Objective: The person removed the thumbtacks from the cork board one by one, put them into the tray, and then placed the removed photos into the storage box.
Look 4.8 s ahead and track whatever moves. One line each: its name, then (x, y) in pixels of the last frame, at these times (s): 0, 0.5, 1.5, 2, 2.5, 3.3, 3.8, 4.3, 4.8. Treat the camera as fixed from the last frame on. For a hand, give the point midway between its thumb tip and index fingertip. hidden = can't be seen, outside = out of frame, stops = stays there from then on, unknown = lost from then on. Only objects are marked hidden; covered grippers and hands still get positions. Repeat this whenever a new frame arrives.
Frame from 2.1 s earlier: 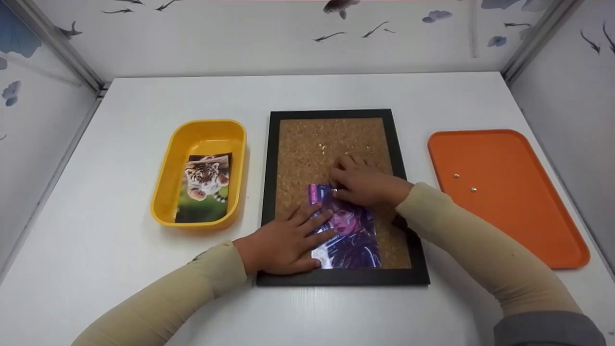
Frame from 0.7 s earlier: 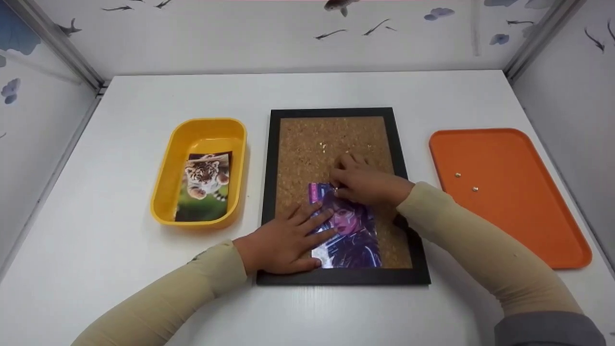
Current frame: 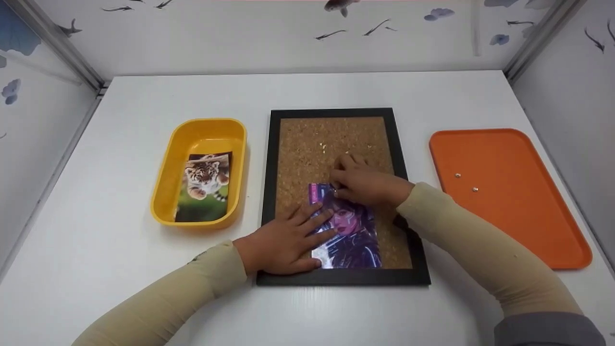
small metal thumbtack: (335, 189) (335, 190) (337, 183) (349, 169) (387, 165) (462, 171) (488, 182) (487, 185) (484, 188)
right hand: (340, 193) (340, 195) (342, 186) (355, 176) (391, 173) (465, 177) (490, 188) (487, 190) (487, 193)

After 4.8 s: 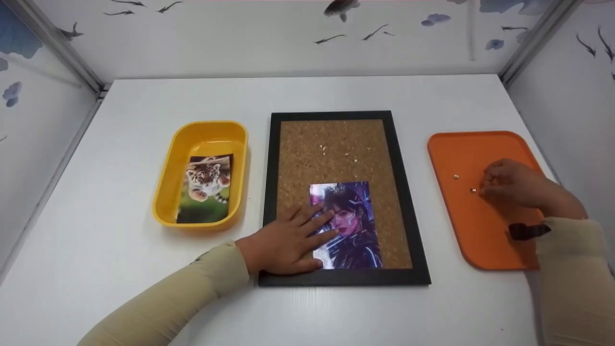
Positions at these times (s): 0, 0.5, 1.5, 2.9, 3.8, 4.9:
right hand: (485, 194) (483, 196) (473, 189) (368, 197) (344, 197) (352, 194)

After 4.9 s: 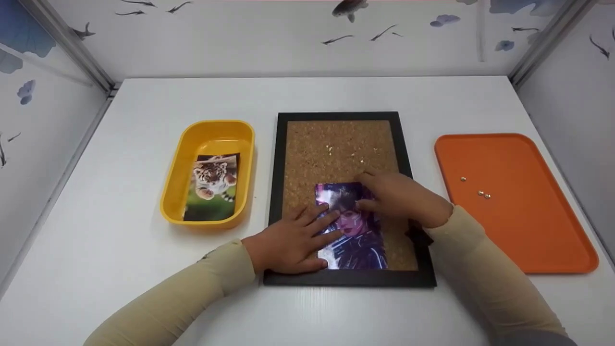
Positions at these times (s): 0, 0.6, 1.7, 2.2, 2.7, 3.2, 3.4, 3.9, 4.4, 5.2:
purple portrait photo: (351, 225) (350, 224) (350, 224) (350, 223) (350, 223) (351, 219) (351, 219) (358, 217) (361, 215) (360, 212)
right hand: (357, 195) (367, 192) (366, 195) (367, 200) (368, 200) (372, 197) (374, 194) (383, 193) (385, 191) (384, 188)

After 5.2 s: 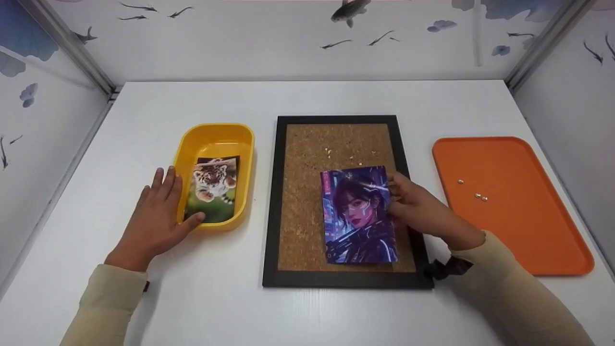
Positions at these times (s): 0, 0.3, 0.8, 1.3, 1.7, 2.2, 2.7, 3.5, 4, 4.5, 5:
purple portrait photo: (358, 214) (358, 215) (356, 211) (348, 207) (342, 195) (338, 180) (327, 176) (306, 168) (280, 165) (261, 166) (244, 162)
right hand: (382, 191) (382, 191) (381, 187) (376, 187) (372, 178) (371, 165) (360, 164) (338, 155) (313, 152) (294, 153) (277, 150)

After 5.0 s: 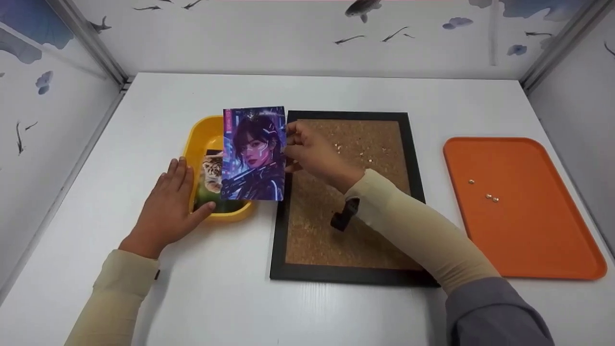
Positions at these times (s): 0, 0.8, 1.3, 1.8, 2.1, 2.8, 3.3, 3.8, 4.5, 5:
purple portrait photo: (254, 154) (233, 151) (220, 155) (213, 161) (213, 163) (215, 169) (218, 172) (221, 173) (225, 175) (226, 176)
right hand: (287, 143) (261, 139) (246, 142) (237, 148) (238, 153) (235, 161) (239, 163) (242, 165) (246, 164) (251, 157)

